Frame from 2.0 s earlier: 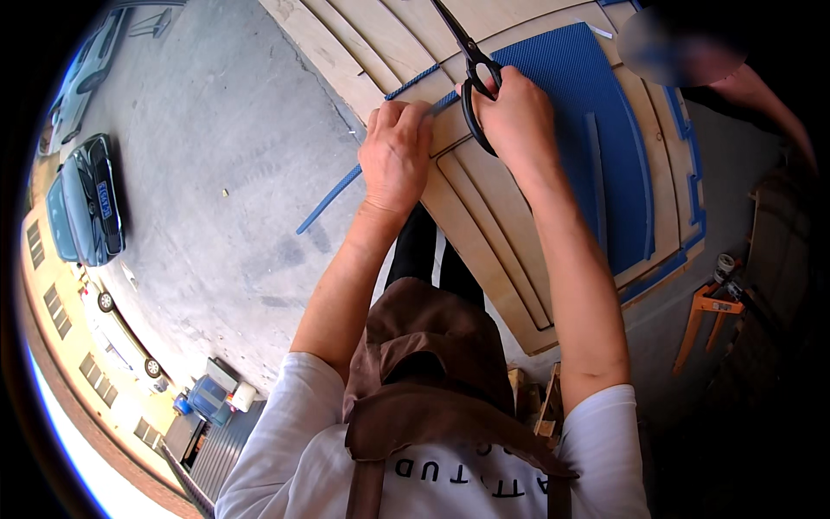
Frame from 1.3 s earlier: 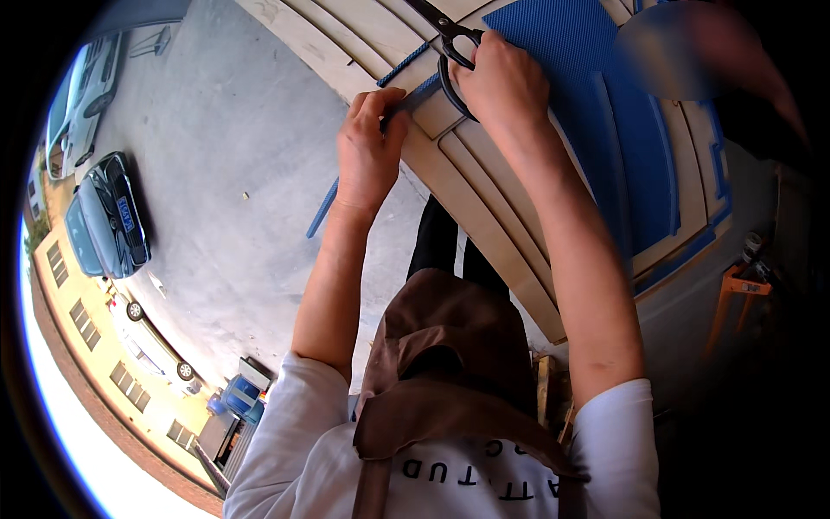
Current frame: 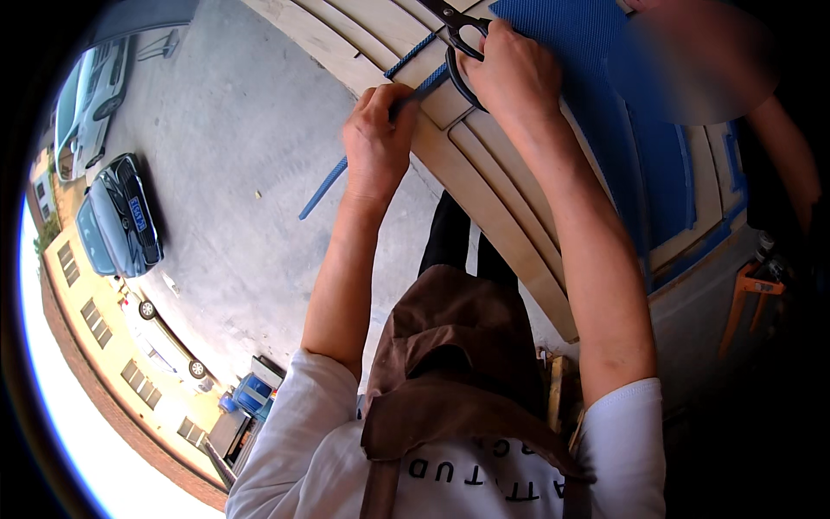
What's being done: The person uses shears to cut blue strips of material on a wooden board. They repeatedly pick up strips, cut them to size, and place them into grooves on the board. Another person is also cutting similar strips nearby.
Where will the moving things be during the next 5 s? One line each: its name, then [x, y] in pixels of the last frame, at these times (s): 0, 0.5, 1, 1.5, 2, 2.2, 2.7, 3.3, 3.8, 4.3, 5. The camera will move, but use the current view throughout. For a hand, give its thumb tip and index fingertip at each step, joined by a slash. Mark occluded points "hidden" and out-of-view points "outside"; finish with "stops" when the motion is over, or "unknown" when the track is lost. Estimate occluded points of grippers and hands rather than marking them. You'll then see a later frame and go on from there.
black shears: [455, 22] [499, 204] [490, 188] [475, 169] [507, 195] [529, 199] [578, 181] [543, 194] [540, 58] [540, 89] [552, 235]
long blue strip: [381, 125] [328, 147] [324, 106] [346, 98] [431, 149] [496, 163] [538, 111] [453, 64] outside outside outside
left hand: [410, 108]/[404, 99] [368, 130]/[355, 113] [383, 91]/[369, 76] [398, 99]/[387, 86] [450, 141]/[435, 113] [495, 149]/[474, 115] [573, 69]/[559, 61] [596, 121]/[597, 119] outside [441, 2]/[440, 6] [448, 27]/[441, 33]
right hand: [457, 55]/[489, 51] [479, 242]/[514, 232] [459, 229]/[495, 212] [447, 210]/[504, 209] [485, 221]/[516, 228] [510, 229]/[530, 236] [562, 195]/[556, 215] [520, 184]/[538, 215] [499, 53]/[543, 106] [497, 93]/[541, 148] [519, 250]/[542, 266]

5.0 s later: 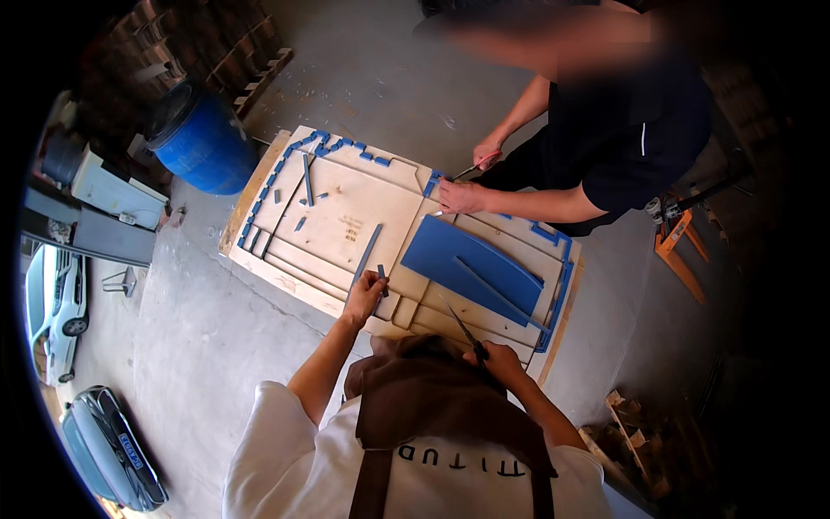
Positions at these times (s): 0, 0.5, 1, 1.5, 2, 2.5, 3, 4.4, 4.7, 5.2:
black shears: [475, 343] [497, 335] [487, 331] [435, 340] [439, 346] [425, 354] [426, 347] [421, 365] [487, 294] [427, 362]
short blue strip piece: [383, 280] [437, 297] [445, 335] [404, 323] [362, 310] [367, 310] [372, 306] [357, 325] [336, 325] [353, 318]
left hand: [384, 277]/[382, 281] [433, 300]/[433, 298] [440, 338]/[438, 336] [427, 341]/[424, 334] [362, 313]/[362, 307] [365, 312]/[361, 306] [369, 309]/[367, 298] [360, 331]/[366, 321] [326, 328]/[330, 321] [359, 323]/[365, 314]
right hand: [464, 356]/[481, 358] [490, 352]/[506, 351] [461, 354]/[474, 340] [440, 347]/[448, 338] [435, 372]/[446, 361] [417, 373]/[433, 364] [425, 368]/[449, 368] [431, 388]/[434, 382] [478, 299]/[478, 323] [440, 383]/[435, 380]

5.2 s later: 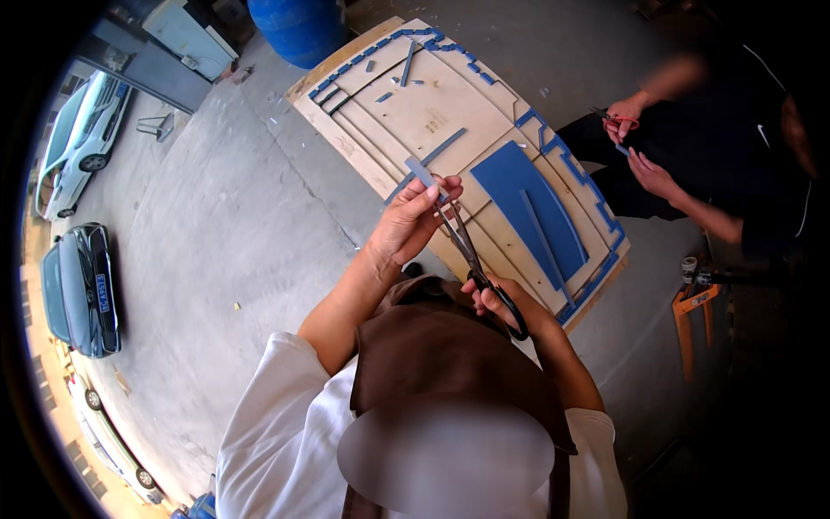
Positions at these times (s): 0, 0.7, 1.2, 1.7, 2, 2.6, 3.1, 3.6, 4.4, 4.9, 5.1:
black shears: [475, 265] [466, 253] [456, 255] [453, 257] [452, 257] [450, 259] [443, 256] [444, 259] stops
short blue strip piece: [427, 180] [436, 197] [416, 195] [414, 194] [414, 194] [403, 196] [391, 198] [400, 196] [399, 208] stops
left hand: [431, 188]/[440, 183] [441, 210]/[450, 206] [428, 220]/[435, 209] [425, 219]/[431, 207] [425, 218]/[430, 204] [416, 223]/[421, 207] [409, 232]/[412, 213] [409, 223]/[421, 209] [414, 236]/[424, 230] stops
right hand: [483, 290]/[469, 291] [476, 285]/[455, 276] [451, 289]/[454, 274] [445, 295]/[452, 273] [447, 295]/[449, 269] [443, 296]/[447, 267] [434, 309]/[459, 278] [443, 299]/[445, 279] [437, 306]/[450, 291] [438, 309]/[462, 292] [440, 307]/[467, 291]

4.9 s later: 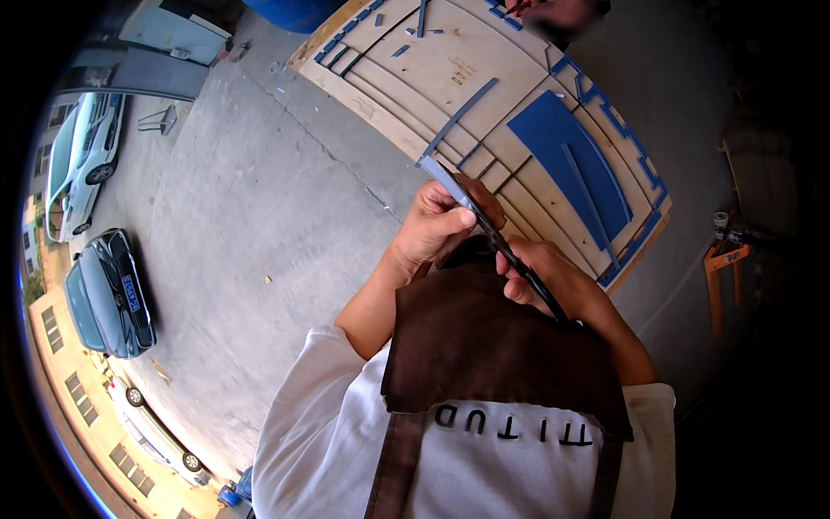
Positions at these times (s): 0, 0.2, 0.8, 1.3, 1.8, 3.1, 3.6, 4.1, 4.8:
black shears: [498, 241] [499, 241] [496, 236] [497, 238] [499, 241] [500, 239] [491, 231] [491, 226] [490, 235]
short blue strip piece: [446, 182] [445, 184] [432, 178] [442, 188] [441, 194] [455, 197] [447, 192] [445, 185] [445, 193]
left hand: [471, 217]/[476, 206] [470, 216]/[475, 205] [446, 195]/[451, 180] [454, 207]/[459, 192] [453, 209]/[459, 195] [464, 206]/[469, 193] [427, 179]/[457, 185] [439, 185]/[459, 181] [436, 192]/[454, 185]
right hand: [492, 294]/[515, 271] [494, 291]/[521, 269] [491, 279]/[517, 267] [495, 286]/[528, 271] [498, 284]/[531, 272] [516, 279]/[516, 276] [516, 264]/[513, 279] [514, 259]/[524, 276] [496, 269]/[521, 276]

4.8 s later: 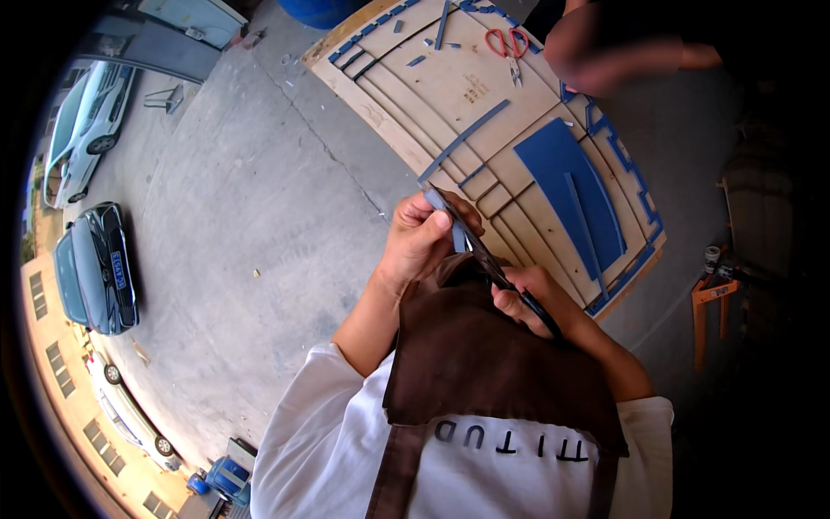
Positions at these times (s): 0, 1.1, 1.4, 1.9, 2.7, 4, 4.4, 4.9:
black shears: [489, 263] [484, 263] [484, 265] [486, 269] [481, 264] [503, 193] [509, 154] [504, 152]
short blue strip piece: [450, 218] [455, 233] [455, 235] [454, 240] [458, 241] [450, 203] [428, 180] [457, 167]
right hand: [492, 299]/[515, 305] [513, 299]/[503, 309] [512, 300]/[500, 310] [495, 306]/[507, 308] [500, 300]/[501, 302] [488, 221]/[506, 215] [516, 175]/[533, 169] [452, 187]/[473, 171]

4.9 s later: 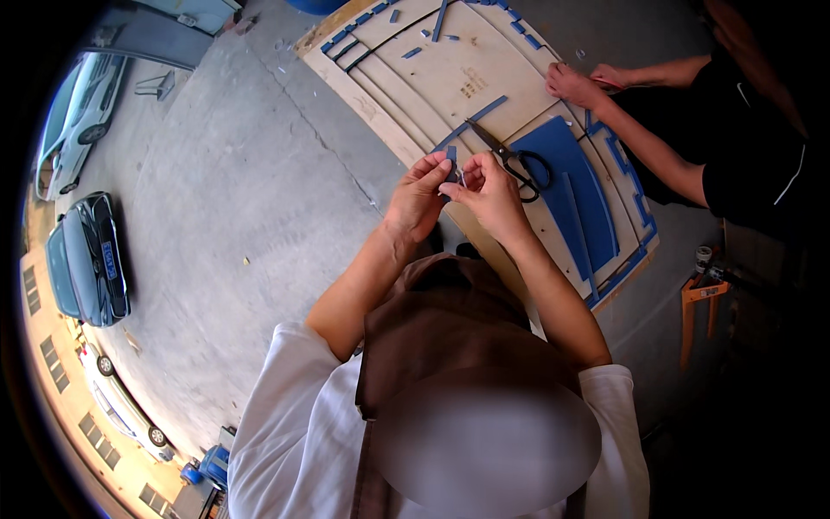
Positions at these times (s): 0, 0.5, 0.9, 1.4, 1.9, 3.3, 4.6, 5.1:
short blue strip piece: [451, 166] [486, 168] [489, 184] [469, 204] [453, 178] [425, 165] [544, 240] [560, 262]
short blue strip piece: hidden [455, 164] [462, 153] [470, 141] stops
left hand: [444, 161]/[447, 157] [455, 146]/[456, 143] [484, 158]/[492, 149] [463, 207]/[469, 200] [442, 174]/[453, 167] [416, 163]/[422, 161] [539, 236]/[548, 228] [556, 254]/[565, 250]
right hand: [445, 187]/[467, 170] [488, 178]/[484, 174] [504, 195]/[502, 188] [497, 189]/[489, 186] [474, 191]/[468, 185] [522, 194]/[521, 181] [579, 241]/[580, 220] [581, 262]/[584, 239]

